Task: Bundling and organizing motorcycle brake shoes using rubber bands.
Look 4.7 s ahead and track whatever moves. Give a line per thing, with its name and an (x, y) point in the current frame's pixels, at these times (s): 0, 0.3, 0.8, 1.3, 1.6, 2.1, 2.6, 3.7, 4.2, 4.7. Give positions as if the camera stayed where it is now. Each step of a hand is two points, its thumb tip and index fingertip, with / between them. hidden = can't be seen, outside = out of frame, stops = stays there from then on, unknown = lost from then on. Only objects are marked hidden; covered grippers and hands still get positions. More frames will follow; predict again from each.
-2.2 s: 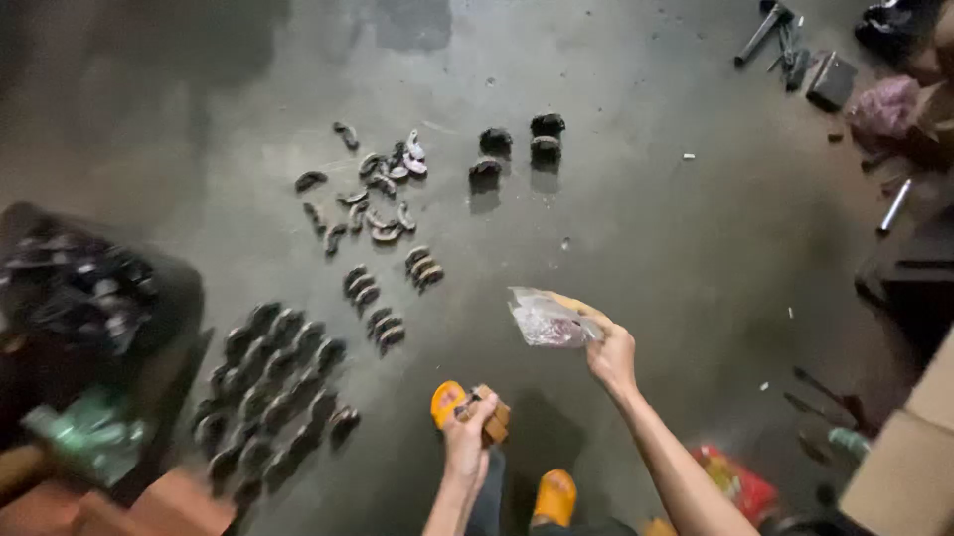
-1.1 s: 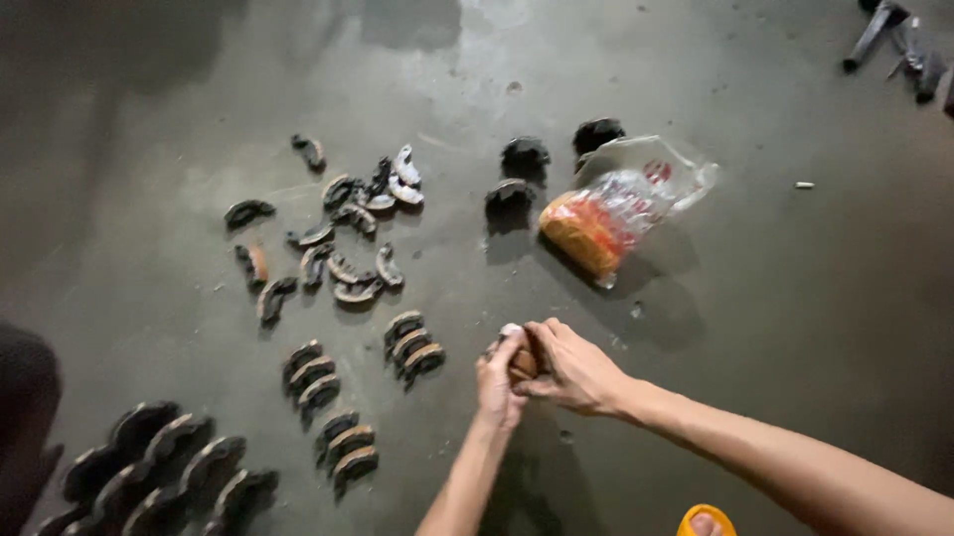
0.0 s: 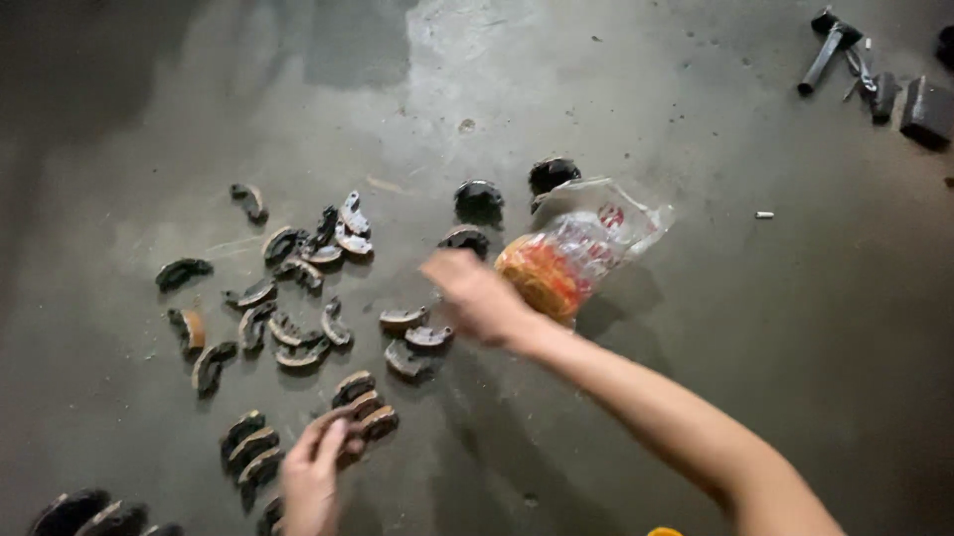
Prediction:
clear plastic bag of rubber bands: (574, 250) (560, 262) (551, 289) (563, 280) (572, 274) (573, 268) (602, 231) stops
clump of yellow rubber bands: hidden hidden hidden hidden (579, 241) (583, 232) (642, 172) (477, 364) stops
left hand: (336, 429)/(347, 415) (477, 330)/(477, 318) (552, 291)/(546, 291) (569, 253)/(556, 252) (572, 241)/(562, 244) (589, 241)/(571, 245) (398, 272)/(400, 265) (443, 446)/(439, 430) (399, 461)/(398, 449) outside
right hand: (453, 282)/(423, 264) (617, 245)/(615, 232) (574, 302)/(554, 292) (563, 262)/(564, 252) (588, 225)/(580, 232) (601, 218)/(592, 232) (656, 159)/(649, 145) (468, 430)/(466, 429) (433, 377)/(417, 363) (404, 464)/(393, 452)

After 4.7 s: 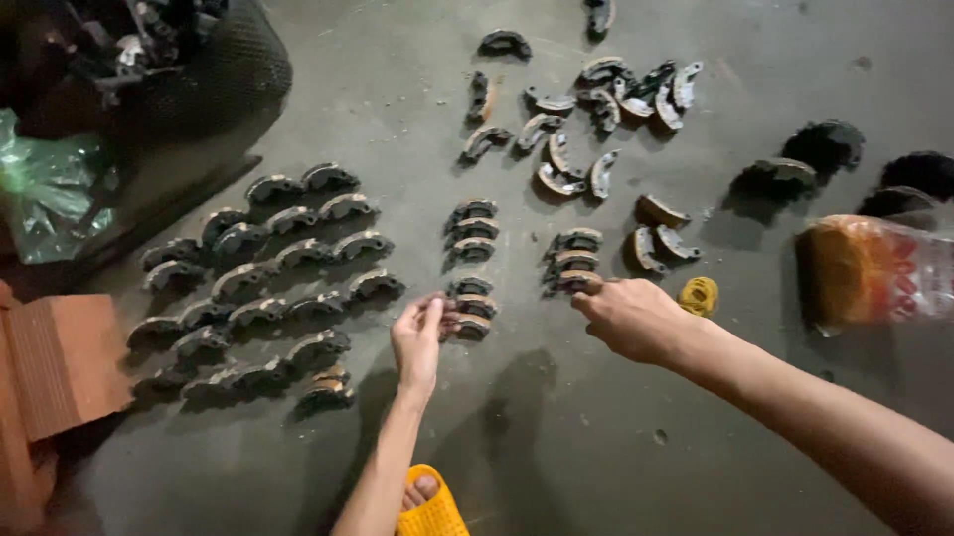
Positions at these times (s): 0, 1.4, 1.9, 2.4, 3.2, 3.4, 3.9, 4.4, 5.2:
stack of three tan-lined brake shoes: (471, 307) (456, 327) (421, 345) (531, 314) (579, 325) (586, 324) (577, 323) (593, 319) (581, 306)
left hand: (437, 303)/(442, 296) (447, 336)/(449, 338) (438, 330)/(435, 327) (532, 298)/(540, 289) (583, 318)/(587, 303) (590, 311)/(594, 301) (582, 309)/(584, 301) (617, 324)/(605, 310) (577, 268)/(587, 290)
right hand: (595, 326)/(592, 311) (481, 335)/(500, 329) (489, 299)/(498, 283) (605, 304)/(594, 295) (713, 297)/(726, 295) (730, 291)/(734, 285) (723, 294)/(726, 284) (646, 335)/(646, 310) (636, 307)/(607, 305)

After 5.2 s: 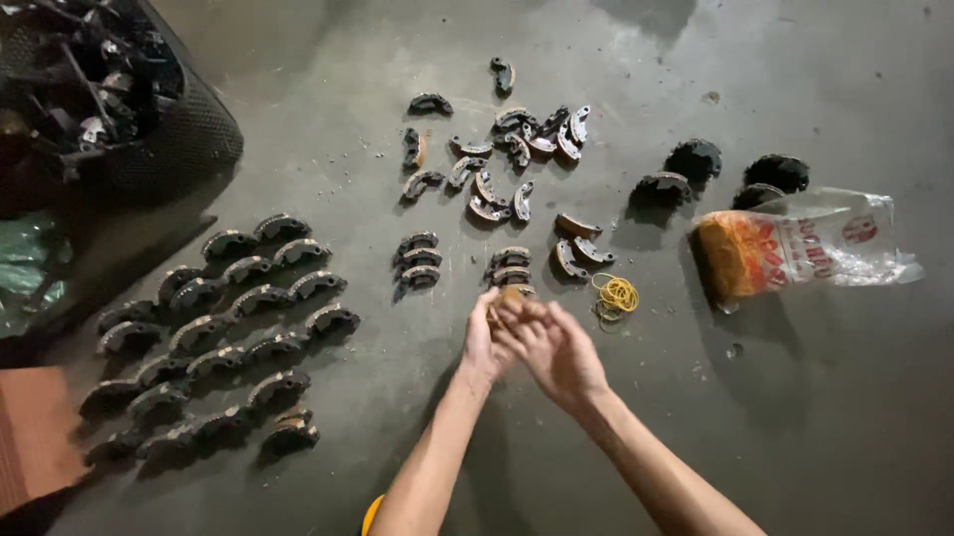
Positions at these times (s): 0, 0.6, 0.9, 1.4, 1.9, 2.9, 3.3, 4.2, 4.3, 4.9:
stack of three tan-lined brake shoes: (508, 307) (522, 304) (508, 307) (515, 321) (579, 398) (401, 334) stops
stack of three tan-lined brake shoes: (419, 259) (419, 259) (419, 259) (419, 259) (419, 259) (419, 259) (419, 259) (398, 286) (419, 292) (551, 319)
left hand: (505, 278)/(518, 297) (542, 314)/(538, 299) (520, 304)/(514, 300) (537, 324)/(527, 321) (582, 432)/(597, 425) (376, 338)/(378, 331) (409, 285)/(418, 299) (385, 294)/(395, 294) (414, 293)/(422, 292) (565, 321)/(553, 315)
right hand: (551, 298)/(529, 302) (580, 305)/(537, 296) (608, 333)/(591, 342) (540, 382)/(526, 353) (535, 386)/(529, 376) (416, 284)/(411, 270) (440, 278)/(437, 270) (418, 276)/(442, 273) (429, 292)/(460, 280) (567, 345)/(575, 333)

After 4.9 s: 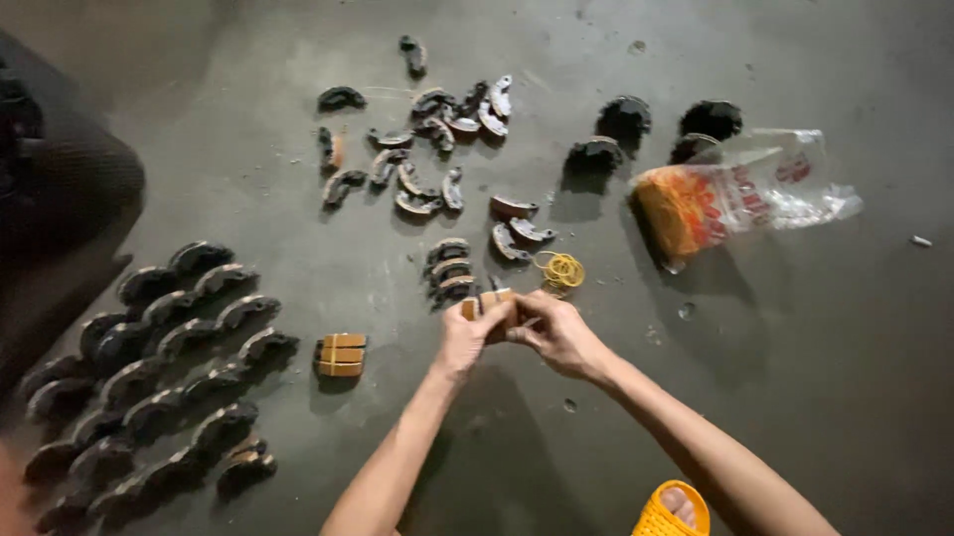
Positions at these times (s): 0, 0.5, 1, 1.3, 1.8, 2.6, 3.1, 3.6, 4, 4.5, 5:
stack of three tan-lined brake shoes: (490, 310) (473, 327) (467, 333) (471, 328) (465, 319) (471, 311) (483, 303) (474, 322) (477, 344) (523, 412) (505, 334)
left hand: (506, 309)/(495, 304) (478, 311)/(485, 305) (472, 320)/(480, 312) (478, 313)/(484, 307) (482, 315)/(473, 303) (445, 301)/(457, 302) (485, 321)/(490, 315) (498, 331)/(487, 321) (503, 343)/(496, 344) (533, 424)/(548, 402) (509, 338)/(521, 358)
right hand: (503, 338)/(512, 323) (569, 262)/(569, 245) (586, 271)/(591, 261) (555, 287)/(555, 277) (507, 357)/(504, 326) (503, 299)/(467, 298) (523, 307)/(488, 295) (496, 383)/(474, 351) (502, 348)/(499, 341) (493, 386)/(499, 383) (503, 364)/(511, 313)

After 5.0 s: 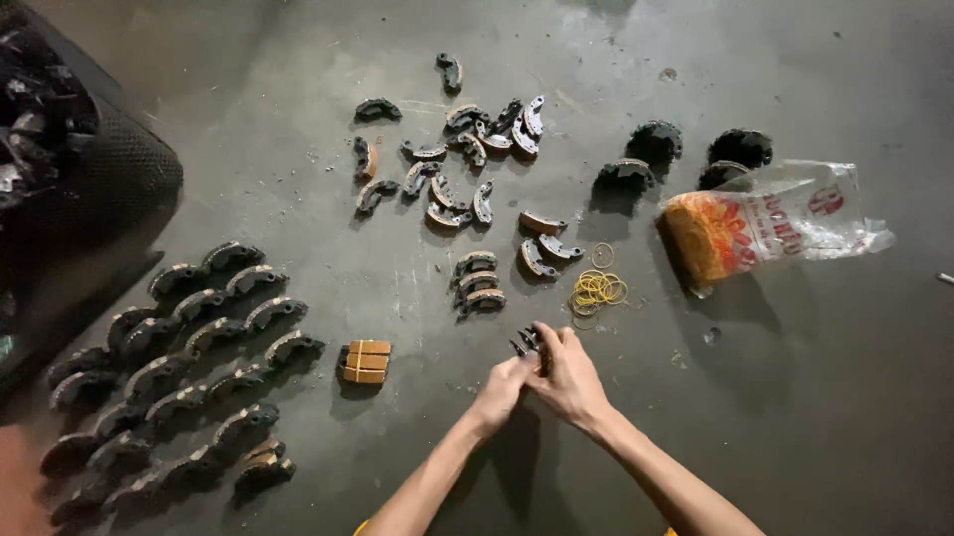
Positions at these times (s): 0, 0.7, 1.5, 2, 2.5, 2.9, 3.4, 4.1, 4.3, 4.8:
stack of three tan-lined brake shoes: (531, 347) (551, 362) stops
stack of three tan-lined brake shoes: (479, 281) (479, 281) (464, 325) (449, 329) (488, 339) (480, 348) (462, 341) (464, 326) (456, 346) (471, 322)
left hand: (537, 351)/(546, 372) (464, 339)/(465, 340) (466, 320)/(470, 327) (450, 313)/(450, 314) (482, 327)/(494, 320) (473, 338)/(486, 328) (469, 341)/(474, 320) (501, 324)/(488, 316) (471, 334)/(470, 323) (476, 293)/(476, 299)
right hand: (527, 377)/(537, 327) (505, 307)/(502, 285) (483, 334)/(495, 325) (475, 322)/(488, 308) (596, 318)/(605, 315) (655, 275)/(650, 263) (603, 245)/(617, 242) (505, 334)/(495, 313) (520, 323)/(522, 315) (472, 358)/(477, 357)

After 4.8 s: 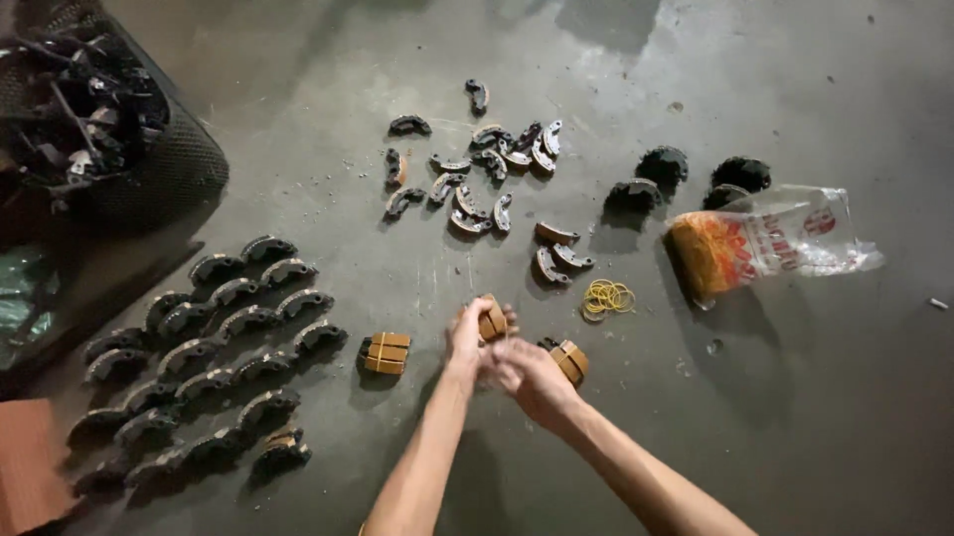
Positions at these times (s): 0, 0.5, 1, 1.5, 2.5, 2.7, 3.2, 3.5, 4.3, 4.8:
set of three silver and tan brake shoes: (559, 253) (559, 253) (559, 253) (559, 253) (559, 253) (559, 253) (559, 253) (546, 258) (534, 278) (506, 305)
stack of three tan-lined brake shoes: (490, 319) (498, 316) (507, 320) (508, 335) (514, 342) (511, 341) (487, 329) (498, 329) stops
left hand: (494, 295)/(493, 302) (501, 339)/(504, 318) (522, 331)/(517, 324) (536, 349)/(525, 348) (502, 325)/(516, 333) (505, 328)/(512, 337) (476, 338)/(447, 326) (519, 299)/(518, 297) (460, 273)/(470, 266) (492, 283)/(508, 289)
right hand: (490, 352)/(494, 352) (572, 305)/(520, 308) (562, 361)/(548, 343) (545, 329)/(543, 321) (512, 361)/(521, 330) (512, 361)/(517, 330) (503, 331)/(504, 294) (552, 245)/(550, 238) (529, 300)/(539, 289) (536, 283)/(540, 282)

